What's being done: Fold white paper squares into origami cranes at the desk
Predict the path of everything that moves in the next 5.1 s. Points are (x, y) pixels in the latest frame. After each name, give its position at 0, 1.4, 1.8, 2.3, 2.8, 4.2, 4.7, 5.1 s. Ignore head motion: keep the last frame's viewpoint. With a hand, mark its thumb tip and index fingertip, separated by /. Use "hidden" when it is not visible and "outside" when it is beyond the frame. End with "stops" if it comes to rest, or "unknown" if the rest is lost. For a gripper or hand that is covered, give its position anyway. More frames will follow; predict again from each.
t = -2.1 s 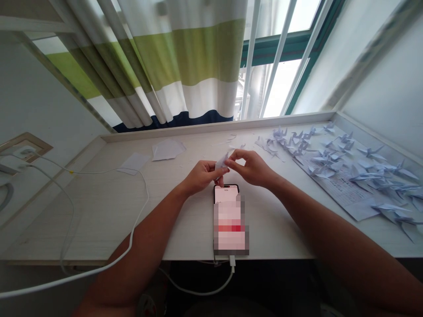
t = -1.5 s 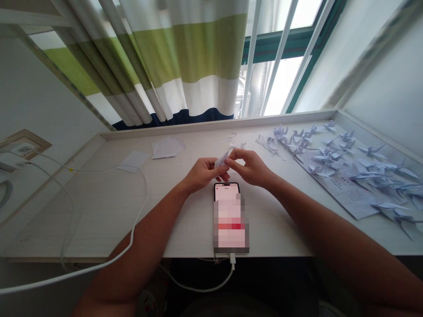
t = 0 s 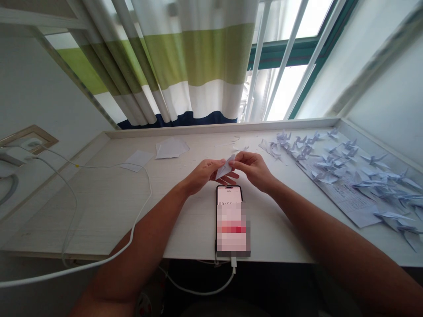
left hand: (229, 160)/(237, 170) (236, 166)/(239, 165) (234, 162)/(238, 166) (233, 164)/(237, 166) (229, 159)/(234, 161) (235, 167)/(237, 171) (237, 171)/(239, 178) (238, 172)/(240, 174)
right hand: (228, 162)/(234, 167) (226, 158)/(224, 162) (229, 156)/(222, 160) (234, 150)/(223, 159) (231, 155)/(230, 155) (230, 157)/(225, 163) (230, 157)/(224, 168) (231, 154)/(224, 166)

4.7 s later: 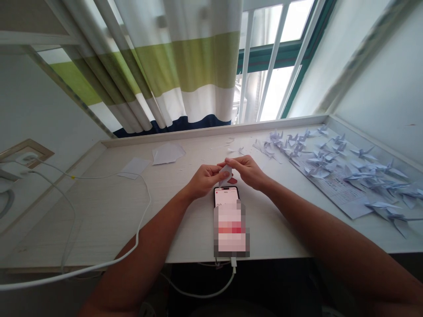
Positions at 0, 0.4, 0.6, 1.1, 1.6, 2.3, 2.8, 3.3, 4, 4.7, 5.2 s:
partly folded white origami paper: (225, 174) (227, 169) (226, 169) (227, 163) (229, 160) (228, 158) (221, 164) (221, 172) stops
left hand: (231, 173)/(234, 179) (232, 173)/(235, 175) (232, 174)/(234, 174) (223, 160)/(231, 173) (229, 165)/(229, 172) (222, 164)/(222, 171) (220, 163)/(219, 158) (219, 170)/(221, 170) (221, 175)/(222, 177) (217, 172)/(219, 170) (218, 173)/(218, 165)
right hand: (223, 159)/(218, 170) (224, 157)/(219, 168) (223, 158)/(221, 171) (227, 151)/(223, 159) (231, 149)/(226, 162) (231, 150)/(228, 158) (225, 158)/(227, 161) (223, 174)/(220, 174) (223, 173)/(220, 176) stops

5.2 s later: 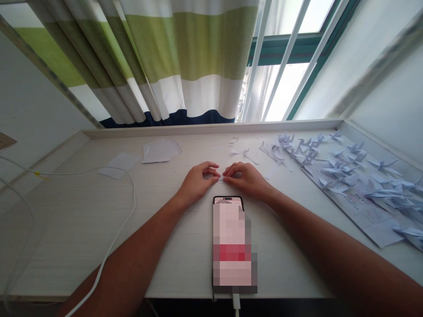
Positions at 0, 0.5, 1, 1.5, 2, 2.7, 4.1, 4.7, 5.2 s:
left hand: (219, 178)/(220, 169) (218, 177)/(220, 165) (216, 174)/(217, 161) (222, 179)/(223, 177) (218, 186)/(223, 178) (219, 181)/(221, 184) (218, 176)/(221, 173) stops

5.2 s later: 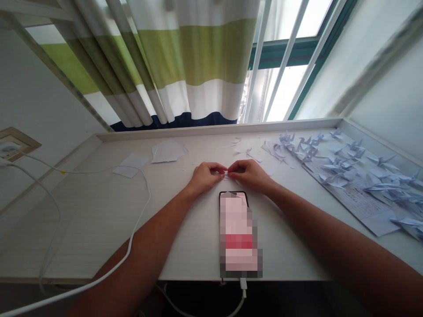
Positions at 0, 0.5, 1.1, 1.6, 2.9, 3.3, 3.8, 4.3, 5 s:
partly folded white origami paper: (226, 174) (227, 174) (227, 174) (227, 174) (227, 162) (231, 160) (230, 169) (231, 172) (230, 174)
left hand: (224, 175)/(227, 170) (223, 175)/(226, 170) (223, 175)/(226, 169) (223, 176)/(226, 169) (221, 162)/(225, 161) (230, 169)/(235, 159) (230, 165)/(228, 161) (232, 166)/(228, 159) (236, 169)/(230, 158)
right hand: (230, 174)/(228, 174) (235, 176)/(228, 172) (234, 176)/(227, 171) (238, 175)/(227, 172) (234, 162)/(233, 159) (239, 159)/(235, 155) (237, 162)/(233, 157) (237, 162)/(234, 162) (237, 164)/(232, 165)

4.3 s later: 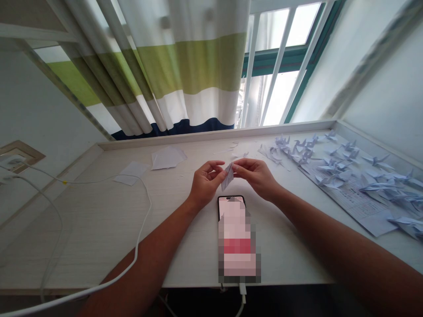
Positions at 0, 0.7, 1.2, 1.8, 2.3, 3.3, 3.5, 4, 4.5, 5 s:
partly folded white origami paper: (227, 176) (227, 178) (228, 179) (229, 178) (222, 169) (224, 176) stops
left hand: (229, 171)/(224, 164) (232, 174)/(227, 163) (233, 174)/(227, 164) (234, 172)/(230, 166) (228, 167)/(223, 164) (222, 180)/(225, 181) (225, 180)/(227, 181) (222, 174)/(223, 175) stops
right hand: (233, 167)/(230, 167) (233, 169)/(228, 170) (232, 168)/(231, 171) (230, 166)/(231, 172) (224, 176)/(225, 177) (227, 180)/(223, 181) (226, 179)/(223, 180) (228, 174)/(224, 174) stops

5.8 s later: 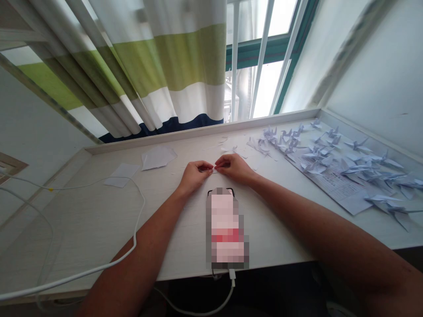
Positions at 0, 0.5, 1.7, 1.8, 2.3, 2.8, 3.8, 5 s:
right hand: (217, 169)/(215, 167) (221, 169)/(215, 169) (219, 177)/(210, 167) (223, 169)/(216, 162) (216, 174)/(213, 175) (214, 172)/(214, 176) (215, 171)/(214, 170) (217, 169)/(217, 168)

